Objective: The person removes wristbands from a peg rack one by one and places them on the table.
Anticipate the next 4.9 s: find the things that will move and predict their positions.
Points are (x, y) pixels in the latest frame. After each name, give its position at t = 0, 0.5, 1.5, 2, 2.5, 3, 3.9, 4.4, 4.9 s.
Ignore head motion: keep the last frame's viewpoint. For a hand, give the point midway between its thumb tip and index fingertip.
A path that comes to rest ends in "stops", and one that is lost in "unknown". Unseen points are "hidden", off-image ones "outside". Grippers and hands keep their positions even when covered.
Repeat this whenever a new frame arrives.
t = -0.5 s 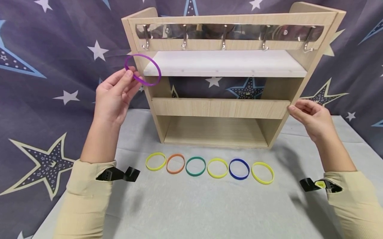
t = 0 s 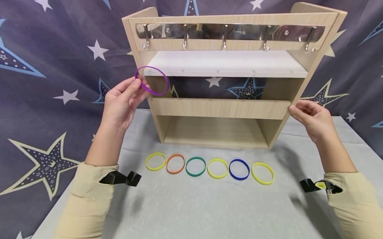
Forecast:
purple wristband: (152, 81) (155, 89) (162, 107) (164, 116) (162, 122) (158, 133) (145, 145) (140, 151) (139, 154)
left hand: (137, 80) (141, 87) (150, 105) (151, 113) (149, 120) (146, 129) (137, 140) (133, 147) (130, 152)

